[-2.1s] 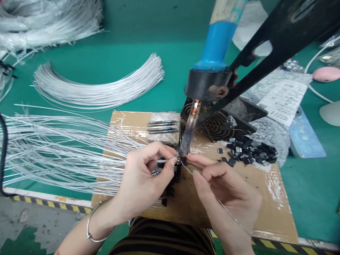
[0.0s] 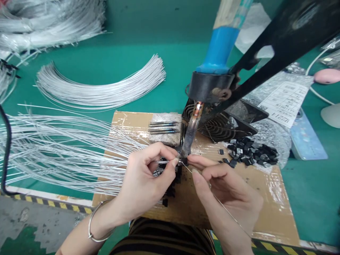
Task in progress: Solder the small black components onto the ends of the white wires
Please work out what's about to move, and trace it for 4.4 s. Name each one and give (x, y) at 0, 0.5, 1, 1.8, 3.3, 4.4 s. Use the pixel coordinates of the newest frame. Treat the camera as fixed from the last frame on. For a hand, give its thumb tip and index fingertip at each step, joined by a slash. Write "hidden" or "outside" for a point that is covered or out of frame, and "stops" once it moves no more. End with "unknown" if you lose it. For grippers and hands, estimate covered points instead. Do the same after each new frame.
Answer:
thin silver solder wire: (220, 202) (220, 203) (220, 203) (219, 204) (213, 207) (209, 209)
right hand: (193, 173)/(198, 189) (193, 173)/(197, 188) (192, 173)/(196, 186) (191, 172)/(195, 186) (189, 177)/(191, 186) (187, 176)/(188, 184)

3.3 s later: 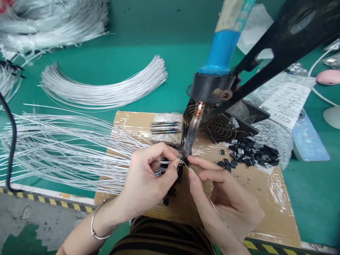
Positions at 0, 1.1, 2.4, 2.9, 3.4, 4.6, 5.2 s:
left hand: (178, 163)/(179, 171) (179, 162)/(179, 170) (178, 163)/(178, 170) (178, 164)/(178, 171) (177, 163)/(178, 170) (152, 157)/(153, 157) (131, 100)/(130, 102)
right hand: (190, 177)/(192, 185) (189, 175)/(189, 183) (190, 172)/(191, 181) (190, 171)/(189, 180) (190, 172)/(189, 178) (314, 180)/(258, 166) (297, 173)/(254, 166)

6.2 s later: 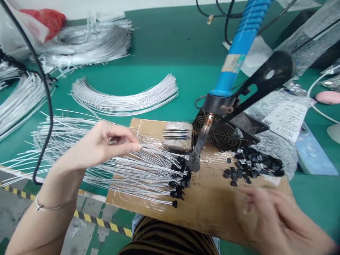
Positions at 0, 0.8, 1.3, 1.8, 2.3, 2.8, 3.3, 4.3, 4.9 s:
thin silver solder wire: (270, 212) (215, 207) (216, 207) (220, 182) (219, 192) (220, 191) (219, 189) (223, 194) (218, 190)
thin white wires: (120, 142) (149, 177) (170, 180) (169, 168) (172, 169) stops
left hand: (142, 147)/(136, 155) (166, 185)/(158, 197) (181, 186)/(182, 193) (183, 170)/(178, 178) (187, 171)/(182, 181) (187, 171)/(183, 181) (186, 172)/(184, 184) (186, 170)/(185, 180) (184, 170)/(183, 179)

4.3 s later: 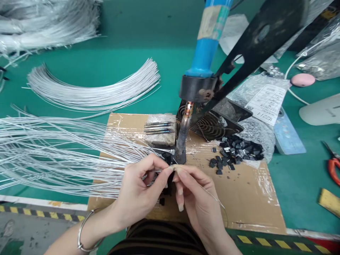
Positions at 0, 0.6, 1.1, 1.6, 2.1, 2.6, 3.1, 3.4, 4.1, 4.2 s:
thin silver solder wire: (208, 192) (203, 187) (205, 187) (205, 187) (207, 195) (253, 215) (255, 207) (242, 196) (210, 195) (210, 195)
small black component: hidden hidden hidden hidden (219, 172) (219, 172) (227, 173) (214, 169) (177, 171) (177, 171)
left hand: (170, 168)/(169, 179) (168, 169)/(167, 178) (168, 171)/(168, 182) (168, 171)/(169, 181) (168, 170)/(169, 181) (166, 167)/(168, 171) (165, 167)/(168, 173) (165, 167)/(166, 175) (172, 171)/(174, 178) (172, 171)/(174, 178)
right hand: (180, 170)/(174, 174) (177, 171)/(172, 171) (177, 174)/(174, 179) (180, 173)/(176, 176) (179, 172)/(172, 174) (219, 173)/(227, 175) (228, 174)/(228, 173) (214, 168)/(212, 165) (179, 170)/(176, 165) (179, 170)/(175, 165)

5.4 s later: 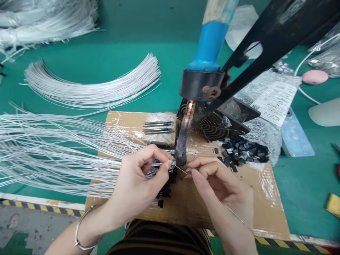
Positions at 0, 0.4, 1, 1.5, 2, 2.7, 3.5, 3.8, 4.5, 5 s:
thin silver solder wire: (223, 203) (216, 207) (216, 206) (216, 205) (216, 205) (214, 203) (213, 204) stops
small black component: (173, 163) (179, 161) stops

